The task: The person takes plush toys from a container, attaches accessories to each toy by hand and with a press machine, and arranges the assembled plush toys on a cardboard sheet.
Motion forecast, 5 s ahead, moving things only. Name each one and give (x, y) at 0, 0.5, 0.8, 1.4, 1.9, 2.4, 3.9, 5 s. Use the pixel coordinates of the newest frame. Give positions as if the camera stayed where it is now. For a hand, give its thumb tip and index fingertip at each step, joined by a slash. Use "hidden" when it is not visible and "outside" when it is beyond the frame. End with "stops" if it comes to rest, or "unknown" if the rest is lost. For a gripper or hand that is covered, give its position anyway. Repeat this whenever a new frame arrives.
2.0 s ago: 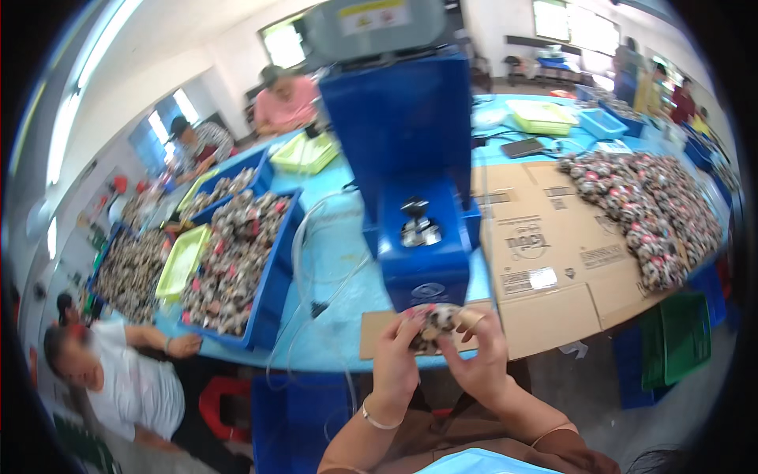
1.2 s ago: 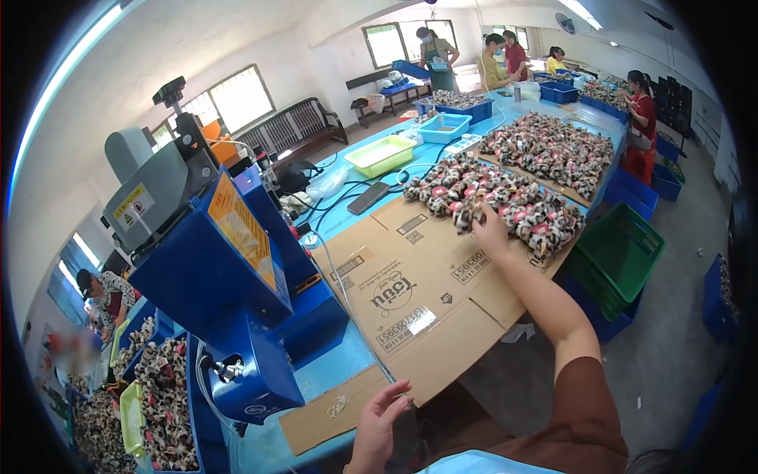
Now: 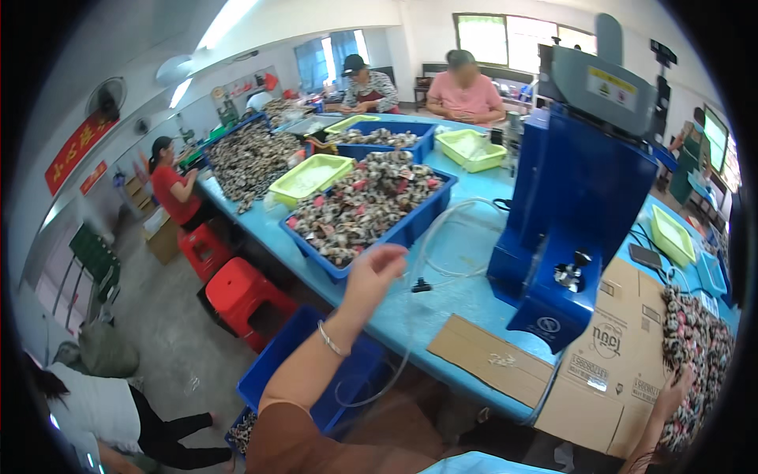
leopard-print plush toy with pink tag: hidden hidden (359, 217) (465, 371) (452, 373) (455, 389) (458, 428) (484, 388)
left hand: (404, 261)/(406, 254) (387, 225)/(375, 221) (367, 213)/(362, 213) (433, 373)/(440, 365) (440, 375)/(436, 365) (461, 397)/(465, 369) (464, 421)/(472, 424) (483, 382)/(494, 374)
right hand: (679, 374)/(688, 366) (608, 392)/(613, 380) (584, 393)/(587, 384) (474, 371)/(466, 374) (442, 386)/(436, 383) (465, 399)/(454, 396) (470, 419)/(475, 422) (498, 390)/(511, 393)

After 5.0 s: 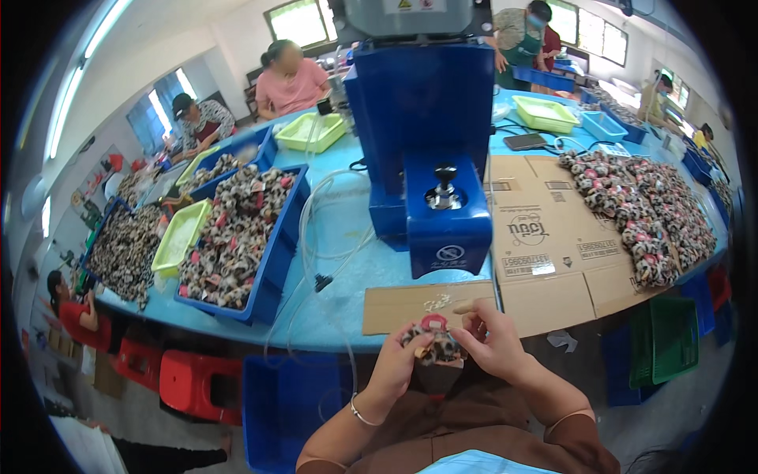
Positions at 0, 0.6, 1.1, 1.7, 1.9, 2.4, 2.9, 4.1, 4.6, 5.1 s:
leopard-print plush toy with pink tag: (435, 341) (434, 324) (440, 321) (424, 324) (394, 329) (395, 321) (422, 324) (433, 303) stops
left hand: (430, 336)/(436, 323) (427, 317)/(428, 307) (430, 315)/(435, 305) (413, 320)/(418, 312) (397, 325)/(398, 318) (398, 314)/(395, 310) (408, 328)/(410, 321) (425, 292)/(422, 289) (423, 289)/(421, 278) (423, 291)/(420, 279)
right hand: (448, 336)/(463, 330) (435, 342)/(440, 322) (445, 332)/(447, 316) (421, 335)/(423, 296) (389, 342)/(386, 307) (379, 349)/(373, 318) (415, 337)/(413, 309) (440, 312)/(448, 296) (439, 310)/(445, 292) (440, 309)/(449, 298)

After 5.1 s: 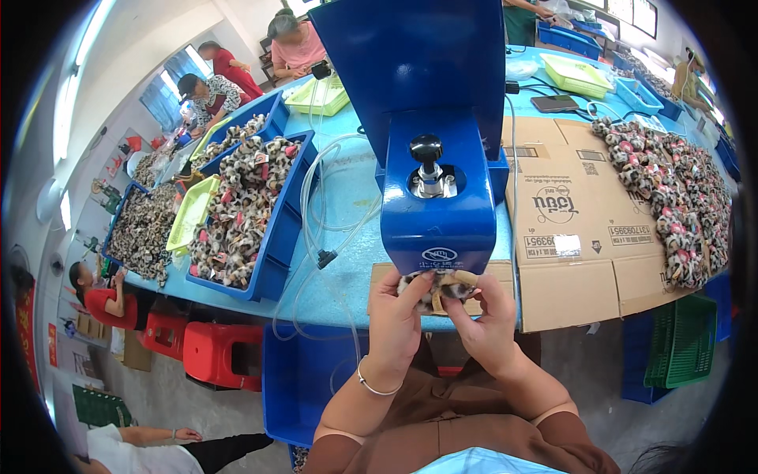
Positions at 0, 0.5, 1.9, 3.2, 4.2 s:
leopard-print plush toy with pink tag: (436, 290) (435, 291) (448, 286) (440, 287) (642, 206)
left hand: (427, 276)/(425, 261) (426, 275)/(425, 260) (437, 264)/(437, 254) (423, 286)/(427, 270) (498, 309)/(503, 297)
right hand: (446, 297)/(456, 286) (443, 297)/(454, 285) (455, 288)/(467, 280) (454, 291)/(461, 281) (649, 210)/(655, 206)

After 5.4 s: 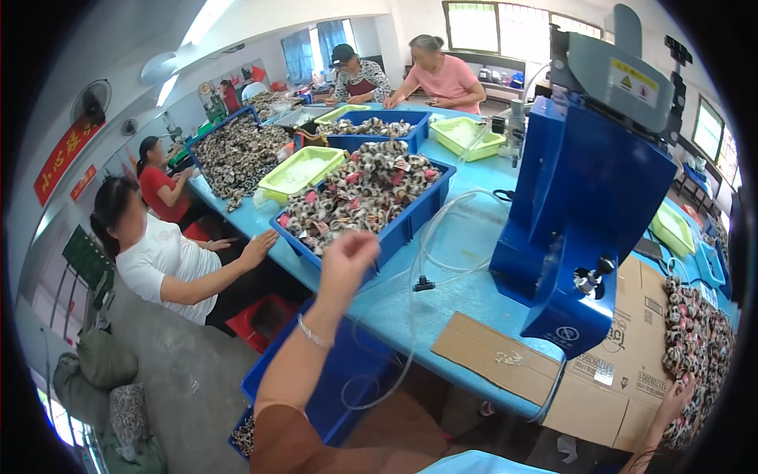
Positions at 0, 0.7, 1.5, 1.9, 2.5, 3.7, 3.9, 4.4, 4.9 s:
leopard-print plush toy with pink tag: hidden hidden (401, 217) (448, 362) (472, 408) (495, 384) (504, 368) (516, 365) (518, 366)
left hand: (386, 259)/(387, 254) (346, 185)/(343, 184) (385, 213)/(384, 213) (446, 375)/(447, 344) (478, 425)/(490, 403) (494, 381)/(501, 378) (503, 361)/(511, 358) (516, 346)/(519, 349) (517, 344)/(520, 346)
right hand: (680, 383)/(693, 372) (606, 394)/(615, 381) (498, 396)/(502, 388) (466, 374)/(470, 363) (462, 418)/(467, 413) (509, 384)/(519, 376) (504, 383)/(520, 367) (512, 372)/(528, 359) (511, 373)/(529, 360)

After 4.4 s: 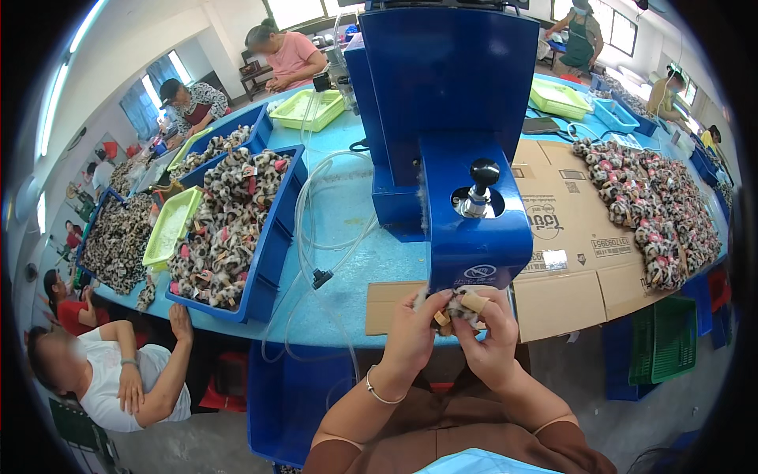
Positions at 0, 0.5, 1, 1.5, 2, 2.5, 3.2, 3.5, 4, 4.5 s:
leopard-print plush toy with pink tag: (456, 309) (458, 310) (459, 310) (459, 308) (462, 309) (463, 307) (453, 306) (455, 306) (517, 315) (631, 230)
left hand: (445, 291)/(451, 292) (445, 289)/(449, 289) (445, 291)/(451, 287) (445, 291)/(450, 284) (451, 289)/(456, 283) (456, 282)/(460, 277) (437, 284)/(444, 275) (440, 290)/(445, 282) (506, 324)/(514, 308) (492, 332)/(496, 312)
right hand: (456, 318)/(464, 300) (456, 320)/(466, 299) (458, 320)/(467, 298) (456, 319)/(466, 296) (461, 319)/(473, 297) (463, 315)/(476, 294) (454, 311)/(466, 290) (457, 317)/(471, 294) (524, 324)/(534, 307) (637, 235)/(643, 227)

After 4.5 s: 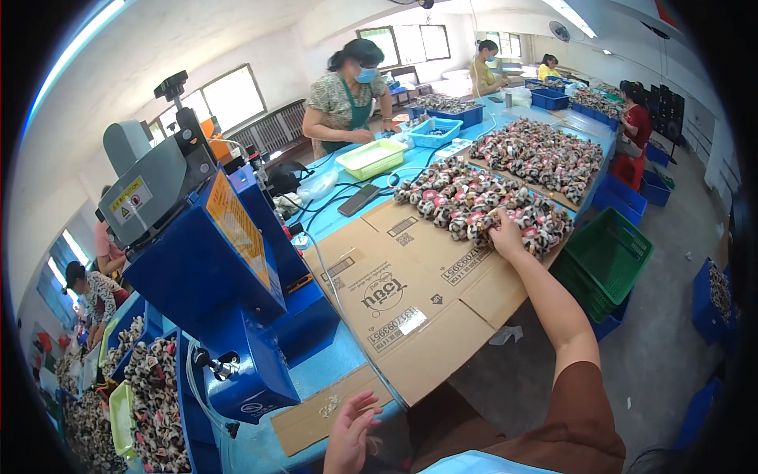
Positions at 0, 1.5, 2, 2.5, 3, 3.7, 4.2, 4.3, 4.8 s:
leopard-print plush toy with pink tag: hidden (177, 445) (317, 469) outside (324, 440) (346, 403) (307, 431) (304, 446) (330, 448)
left hand: (369, 415)/(368, 395) (167, 442)/(167, 439) outside/(310, 467) outside/(383, 453) (322, 433)/(325, 424) (328, 410)/(329, 400) (309, 425)/(311, 420) (311, 439)/(302, 433) (322, 449)/(323, 441)
right hand: (490, 227)/(491, 216) (402, 368)/(395, 360) (329, 466)/(330, 459) (371, 473)/(373, 468) (331, 447)/(327, 427) (359, 400)/(351, 387) (308, 444)/(298, 430) (308, 451)/(297, 437) (342, 453)/(336, 443)

